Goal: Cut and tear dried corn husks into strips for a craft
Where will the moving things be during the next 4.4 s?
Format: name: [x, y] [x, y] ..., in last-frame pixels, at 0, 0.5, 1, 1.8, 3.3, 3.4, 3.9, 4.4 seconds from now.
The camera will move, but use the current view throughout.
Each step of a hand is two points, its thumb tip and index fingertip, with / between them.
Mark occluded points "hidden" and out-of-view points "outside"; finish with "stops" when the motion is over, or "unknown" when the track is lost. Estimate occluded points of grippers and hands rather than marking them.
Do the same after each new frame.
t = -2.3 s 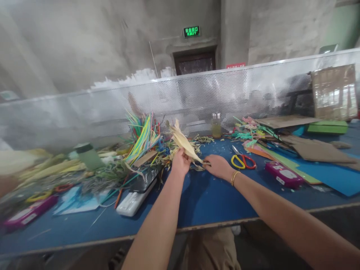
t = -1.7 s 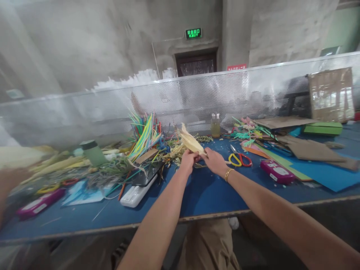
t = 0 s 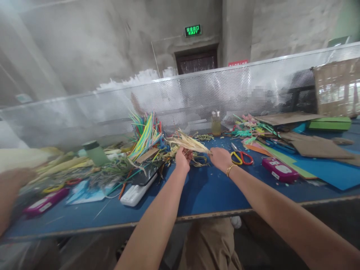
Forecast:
dried corn husk bunch: [190, 143] [189, 146] [189, 145] [204, 132] [197, 131] [197, 130] [202, 129] [204, 128]
long torn husk strip: [199, 164] [199, 164] [199, 164] [209, 171] [213, 171] stops
right hand: [209, 154]/[212, 156] [207, 156]/[210, 158] [206, 158]/[208, 160] [213, 149]/[216, 153] [209, 149]/[211, 153] [209, 148]/[211, 153] [208, 148]/[210, 154] [201, 151]/[202, 152]

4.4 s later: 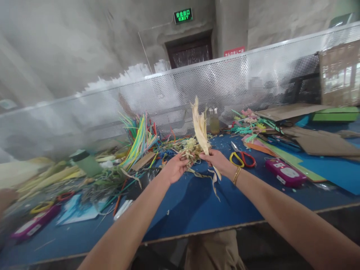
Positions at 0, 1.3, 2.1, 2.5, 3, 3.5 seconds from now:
dried corn husk bunch: [201, 131] [198, 136] [215, 128] [198, 135] [197, 138] [185, 138]
left hand: [192, 162]/[192, 152] [195, 161]/[195, 156] [141, 154]/[147, 149] [209, 152]/[207, 151] [193, 147]/[194, 148] [190, 148]/[188, 148]
right hand: [199, 157]/[201, 157] [199, 162]/[200, 163] [205, 153]/[206, 153] [200, 164]/[205, 163] [196, 163]/[199, 163] [197, 161]/[198, 164]

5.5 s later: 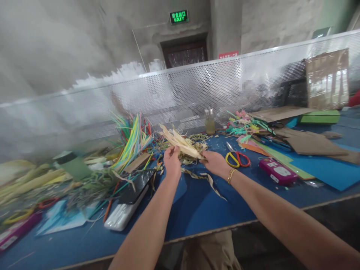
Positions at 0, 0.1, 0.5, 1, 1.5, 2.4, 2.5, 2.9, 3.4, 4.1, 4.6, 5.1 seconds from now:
dried corn husk bunch: [182, 144] [182, 143] [187, 142] [185, 146] [193, 138] [185, 144] [184, 144] [186, 140] [178, 151] [177, 153] [179, 156] [178, 158]
left hand: [179, 146]/[176, 149] [179, 146]/[176, 149] [183, 148]/[179, 151] [181, 150]/[179, 151] [183, 149]/[183, 150] [176, 149]/[172, 150] [173, 148]/[170, 149] [173, 151]/[174, 153] [185, 154]/[188, 152] [184, 156]/[191, 155] [194, 156]/[197, 162] [195, 157]/[197, 162]
right hand: [201, 160]/[201, 158] [201, 158]/[202, 158] [206, 151]/[208, 154] [207, 154]/[206, 154] [200, 153]/[205, 154] [206, 153]/[206, 154] [206, 153]/[206, 156] [202, 149]/[205, 154] [201, 159]/[200, 159] [201, 158]/[200, 159] [205, 157]/[202, 159] [202, 158]/[198, 157]

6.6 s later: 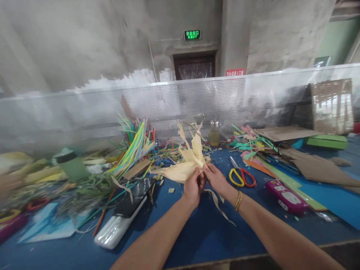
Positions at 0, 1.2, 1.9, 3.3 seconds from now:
dried corn husk bunch: [189, 160] [196, 157] [171, 160] [189, 146]
left hand: [199, 167]/[201, 179] [200, 167]/[203, 179] [186, 161]/[189, 166] [196, 163]/[195, 168]
right hand: [203, 166]/[204, 174] [206, 166]/[203, 175] [196, 180]/[198, 181] [200, 171]/[205, 175]

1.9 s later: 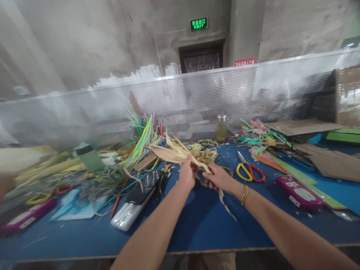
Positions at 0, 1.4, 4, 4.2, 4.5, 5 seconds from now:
dried corn husk bunch: [177, 153] [195, 139] [197, 138] [193, 138] [191, 140] [188, 146]
left hand: [192, 155]/[195, 159] [202, 157]/[201, 162] [203, 157]/[209, 160] [200, 156]/[205, 161] [199, 156]/[204, 162] [200, 155]/[201, 155]
right hand: [203, 173]/[205, 174] [207, 164]/[211, 169] [203, 166]/[207, 171] [204, 165]/[200, 169] [204, 166]/[200, 168] [209, 166]/[209, 169]

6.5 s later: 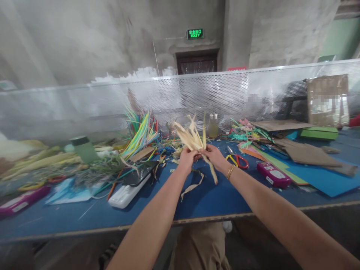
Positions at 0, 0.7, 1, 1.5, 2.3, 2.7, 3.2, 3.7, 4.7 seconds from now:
dried corn husk bunch: [192, 138] [190, 142] [181, 144] [181, 144] [178, 144] [182, 141] [187, 142] [193, 134] [193, 136]
left hand: [200, 152]/[198, 146] [186, 147]/[191, 149] [188, 149]/[187, 148] [190, 149]/[195, 155] [192, 148]/[195, 154] [194, 151]/[195, 156] [192, 145]/[196, 155] [185, 144]/[183, 145] [177, 141]/[174, 142]
right hand: [199, 150]/[201, 151] [197, 155]/[198, 153] [198, 158]/[201, 157] [199, 155]/[200, 159] [200, 153]/[203, 153] [200, 154]/[203, 156] [200, 151]/[199, 157] [206, 146]/[207, 153] [208, 147]/[210, 153]

